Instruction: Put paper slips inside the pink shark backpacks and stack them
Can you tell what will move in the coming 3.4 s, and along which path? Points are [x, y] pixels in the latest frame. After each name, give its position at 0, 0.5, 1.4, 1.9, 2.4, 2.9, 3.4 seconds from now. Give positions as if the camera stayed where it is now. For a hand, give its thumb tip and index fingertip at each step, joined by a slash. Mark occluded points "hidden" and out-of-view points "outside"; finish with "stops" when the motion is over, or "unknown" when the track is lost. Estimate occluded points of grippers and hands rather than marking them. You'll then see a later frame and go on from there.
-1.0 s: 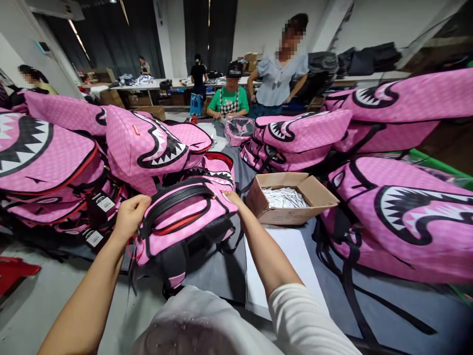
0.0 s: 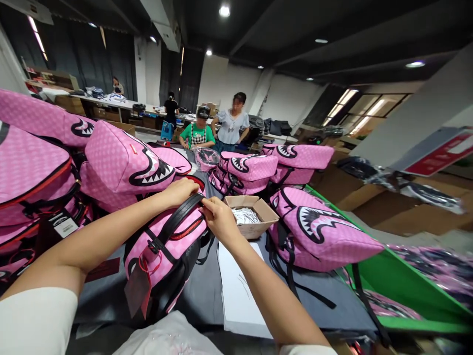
pink shark backpack: [169, 247] [168, 249] [162, 255] [165, 254] [168, 237] [174, 241] [175, 240]
left hand: [194, 197]/[194, 199] [200, 204]/[202, 194] [176, 214]/[184, 199] [187, 217]/[190, 210] [168, 201]/[165, 195] [143, 207]/[144, 200] [152, 211]/[152, 209]
right hand: [201, 209]/[197, 210] [198, 206]/[196, 207] [192, 231]/[194, 239] [202, 251]/[193, 254] [215, 247]/[212, 240] [188, 298]/[202, 273] [181, 294]/[188, 286]

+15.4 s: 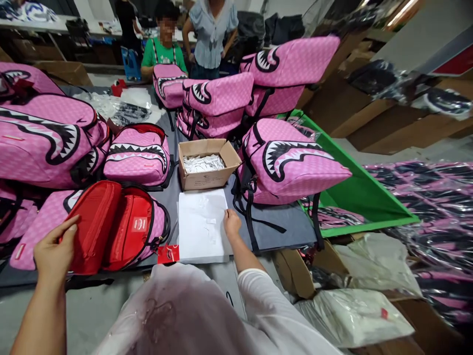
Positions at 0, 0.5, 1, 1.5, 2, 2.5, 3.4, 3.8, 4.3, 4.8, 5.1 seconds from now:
pink shark backpack: hidden hidden [81, 234] [50, 240] [41, 233] [52, 226] [51, 225] [49, 229] [56, 228] [57, 228] [60, 226]
thin white paper sheet: [203, 225] [205, 224] [208, 218] [163, 206] [138, 218] [150, 229] [157, 224] [156, 225] [159, 221] [154, 217] [154, 219]
right hand: [227, 214]/[226, 215] [226, 207]/[224, 206] [215, 196]/[211, 192] [155, 201]/[157, 195] [124, 225]/[126, 224] [147, 218]/[148, 207] [122, 223]/[128, 209] [141, 232]/[147, 215] [136, 232]/[142, 215] [130, 227]/[131, 212] [138, 229]/[135, 211]

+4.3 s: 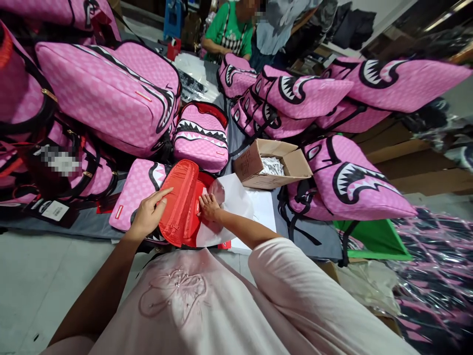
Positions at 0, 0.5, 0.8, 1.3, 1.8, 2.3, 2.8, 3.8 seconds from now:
thin white paper sheet: [222, 209] [219, 205] [218, 207] [215, 207] [211, 208] stops
left hand: [166, 199]/[172, 190] [165, 199]/[170, 189] [165, 199]/[170, 190] [165, 199]/[170, 190] [164, 199]/[169, 190] [162, 199]/[167, 189] [163, 198]/[167, 188] [166, 196]/[151, 185]
right hand: [197, 214]/[199, 199] [194, 209]/[193, 194] [200, 212]/[196, 194] [195, 215]/[193, 197] [193, 211]/[189, 195] [189, 208]/[183, 195] [191, 218]/[190, 201] [188, 229]/[187, 209]

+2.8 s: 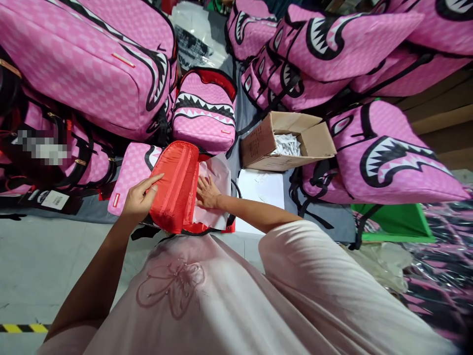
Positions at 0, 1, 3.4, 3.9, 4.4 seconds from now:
thin white paper sheet: [211, 192] [210, 192] hidden hidden [222, 199]
left hand: [157, 187]/[162, 175] [162, 184]/[146, 172] unknown
right hand: [193, 203]/[191, 187] [190, 215]/[189, 194] [234, 214]/[232, 210] [233, 214]/[232, 210] [232, 201]/[228, 197]

